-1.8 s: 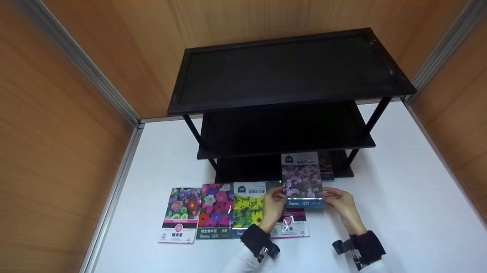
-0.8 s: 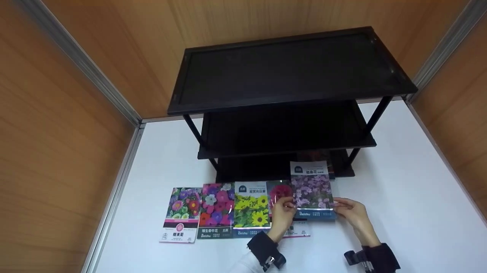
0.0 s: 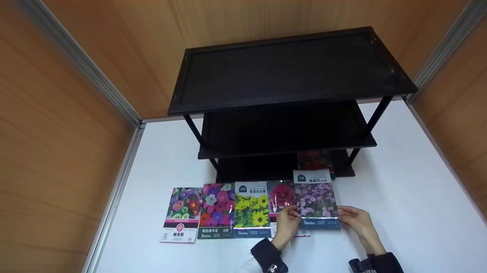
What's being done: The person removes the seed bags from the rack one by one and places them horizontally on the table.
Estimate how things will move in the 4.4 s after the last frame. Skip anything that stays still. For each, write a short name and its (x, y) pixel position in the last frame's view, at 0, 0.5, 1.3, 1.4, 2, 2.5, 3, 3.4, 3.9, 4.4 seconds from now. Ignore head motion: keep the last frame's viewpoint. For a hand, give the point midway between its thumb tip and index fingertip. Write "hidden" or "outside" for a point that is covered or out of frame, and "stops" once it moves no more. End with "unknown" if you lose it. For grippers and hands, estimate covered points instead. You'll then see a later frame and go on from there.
seed packet with purple flowers: (316, 199) (317, 203) (319, 207) stops
left hand: (295, 213) (296, 218) (298, 222) (299, 223) (300, 225) (299, 222) (299, 220) (299, 221) (298, 214) (296, 200)
right hand: (337, 214) (338, 218) (339, 222) (339, 223) (341, 225) (341, 224) (341, 223) (342, 223) (344, 215) (341, 199)

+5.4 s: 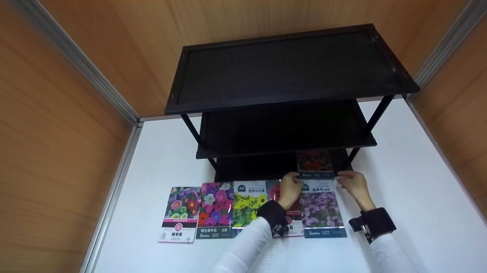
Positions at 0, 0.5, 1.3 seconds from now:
left hand: (295, 178) (293, 170) (293, 163)

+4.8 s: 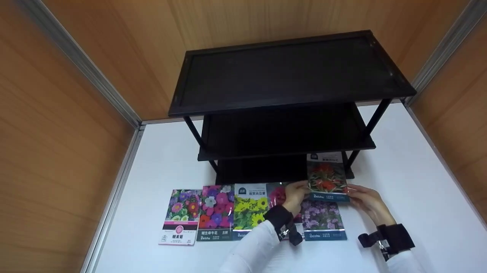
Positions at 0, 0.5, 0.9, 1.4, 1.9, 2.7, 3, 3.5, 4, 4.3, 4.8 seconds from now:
seed packet with orange-red flowers: (326, 177) (331, 183) (334, 187) (339, 195) (345, 198) (354, 203) (356, 206) stops
left hand: (307, 187) (310, 195) (314, 199) (319, 207) (326, 211) (337, 216) (339, 218) (339, 220) stops
right hand: (343, 189) (347, 197) (352, 201) (358, 211) (364, 215) (374, 219) stops

